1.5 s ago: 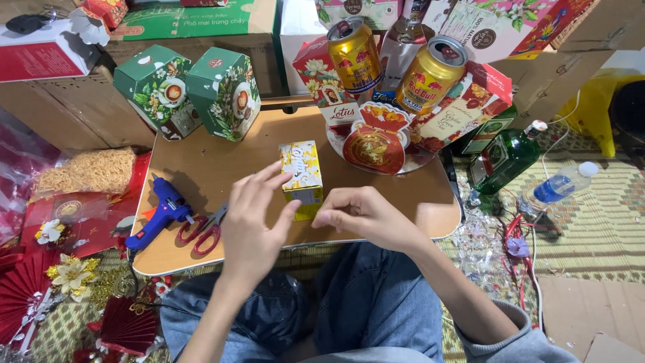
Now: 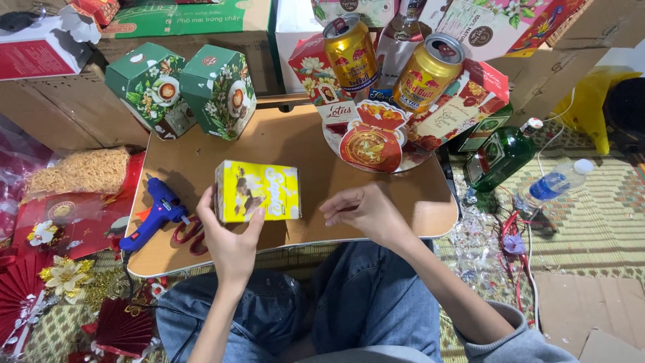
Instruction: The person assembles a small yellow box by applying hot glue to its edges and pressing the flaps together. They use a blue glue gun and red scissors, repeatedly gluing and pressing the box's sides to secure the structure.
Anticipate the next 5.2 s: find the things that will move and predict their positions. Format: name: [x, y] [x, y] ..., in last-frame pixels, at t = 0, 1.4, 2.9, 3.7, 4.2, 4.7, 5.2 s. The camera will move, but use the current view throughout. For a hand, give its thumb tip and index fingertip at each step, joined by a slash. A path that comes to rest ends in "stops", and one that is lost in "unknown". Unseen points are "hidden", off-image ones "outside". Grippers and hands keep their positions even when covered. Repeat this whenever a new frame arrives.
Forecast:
small yellow snack box: [258, 192] [301, 189] stops
blue hot glue gun: [158, 213] [158, 213] [161, 205] [161, 211] [180, 229] [237, 231] [242, 225]
left hand: [261, 209]/[212, 187] [269, 219]/[254, 187] [176, 211]/[167, 177] [156, 235]/[137, 210] [203, 254]/[198, 232] [252, 252]/[240, 252] [258, 241]/[243, 256]
right hand: [333, 222]/[324, 214] [313, 203]/[305, 169] [325, 173]/[313, 169] [323, 179]/[319, 171] stops

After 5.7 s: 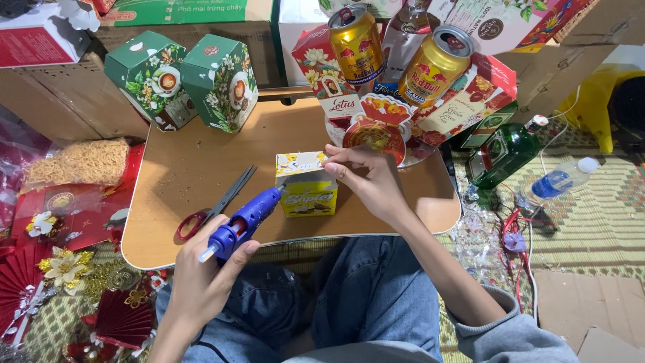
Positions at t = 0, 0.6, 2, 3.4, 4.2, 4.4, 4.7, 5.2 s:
blue hot glue gun: [244, 223] [292, 215] [288, 221] [212, 225] [145, 226] [145, 228] stops
left hand: [259, 242]/[244, 253] [308, 235]/[286, 235] [303, 240]/[284, 240] [237, 241]/[201, 223] [154, 247]/[119, 230] [186, 218]/[174, 189] [274, 206]/[277, 168] [291, 195]/[290, 182]

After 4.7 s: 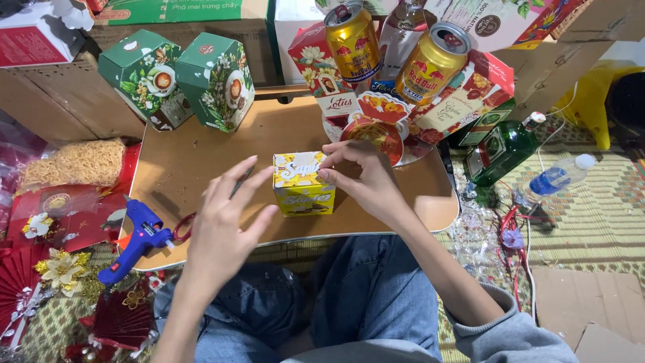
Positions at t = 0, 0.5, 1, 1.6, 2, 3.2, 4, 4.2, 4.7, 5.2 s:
left hand: [271, 208]/[273, 169] [288, 196]/[287, 183] [296, 199]/[299, 179] [304, 201]/[302, 182] [304, 200]/[300, 184] [295, 209]/[300, 165] [304, 215]/[299, 162] [294, 215]/[293, 161] [290, 221]/[290, 162] [297, 218]/[306, 169]
right hand: [321, 172]/[321, 165] [324, 174]/[318, 166] [326, 181]/[311, 175] [328, 183]/[310, 178] [326, 185]/[311, 183] [314, 196]/[308, 181] [314, 215]/[317, 165] [314, 212]/[319, 167] [321, 213]/[318, 164] [328, 214]/[314, 167]

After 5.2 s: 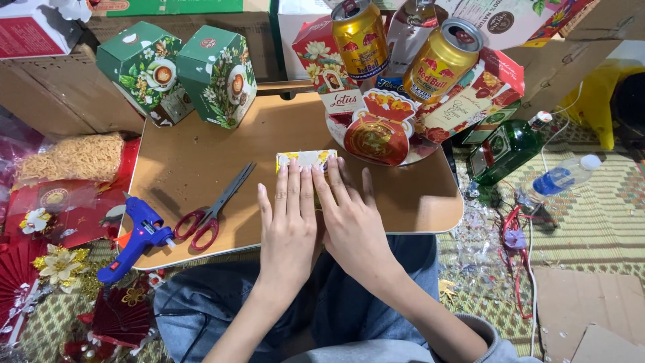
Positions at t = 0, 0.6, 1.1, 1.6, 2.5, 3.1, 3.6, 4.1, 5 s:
left hand: [298, 218]/[308, 168] [303, 214]/[311, 168] [314, 219]/[312, 171] [313, 221]/[313, 173] [308, 206]/[316, 178] [307, 198]/[316, 184] [311, 187]/[315, 182] [312, 198]/[314, 194] [276, 216]/[276, 217]
right hand: [329, 214]/[315, 165] [329, 216]/[313, 165] [324, 214]/[320, 157] [321, 214]/[316, 161] [325, 213]/[316, 165] [327, 212]/[316, 166] [326, 212]/[317, 165] [324, 212]/[316, 165] [317, 198]/[310, 163]

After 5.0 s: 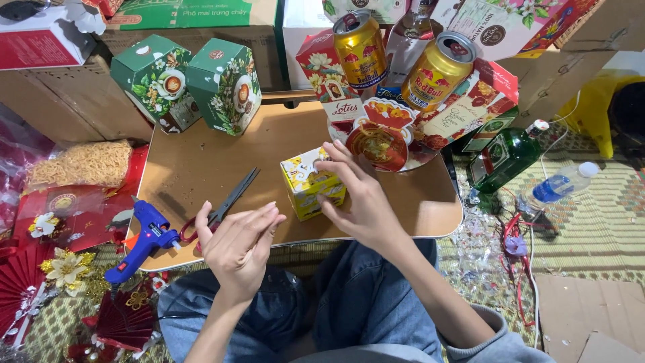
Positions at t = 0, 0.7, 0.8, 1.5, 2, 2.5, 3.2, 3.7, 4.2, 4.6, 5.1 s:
small yellow snack box: [313, 183] [310, 180] [310, 180] [309, 179] [297, 179] [310, 179] [311, 180] [300, 174] [313, 183] [310, 179] [304, 174]
left hand: [282, 214]/[281, 214] [281, 218]/[282, 207] [283, 222]/[283, 212] [281, 218]/[279, 209] [286, 226]/[275, 232] [271, 221]/[255, 246] [289, 235]/[288, 236] [281, 230]/[285, 242] [307, 253]/[305, 243] [294, 238]/[297, 241] [298, 236]/[305, 238]
right hand: [321, 198]/[314, 165] [311, 222]/[281, 173] [311, 224]/[280, 176] [312, 220]/[282, 180] [291, 226]/[267, 188] [312, 214]/[285, 183] [315, 218]/[287, 181] [301, 195]/[273, 157] [311, 221]/[289, 187] [310, 212]/[285, 175] [309, 194]/[280, 156]

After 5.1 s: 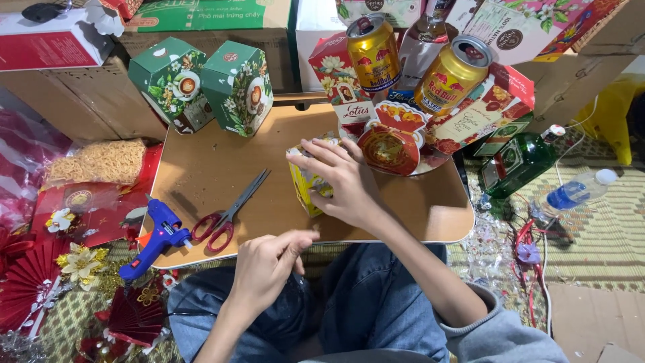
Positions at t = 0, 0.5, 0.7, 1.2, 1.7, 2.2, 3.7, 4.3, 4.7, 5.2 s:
small yellow snack box: [314, 176] [326, 180] [327, 180] [327, 182] [321, 176] [327, 191] [319, 199] [334, 180] [332, 180] [319, 193]
left hand: [308, 238]/[315, 239] [323, 201]/[308, 162] [322, 193]/[319, 161] [323, 197]/[322, 169] [320, 213]/[293, 173] [305, 215]/[280, 175] [322, 239]/[298, 185] [269, 207]/[280, 176] [313, 223]/[290, 175] [320, 244]/[327, 214]
right hand: [319, 196]/[291, 159] [338, 191]/[337, 142] [334, 184]/[340, 137] [336, 189]/[337, 146] [347, 164]/[366, 153] [351, 177]/[335, 173] [328, 225]/[332, 178] [361, 176]/[346, 186] [366, 168]/[335, 184] [343, 190]/[337, 183]

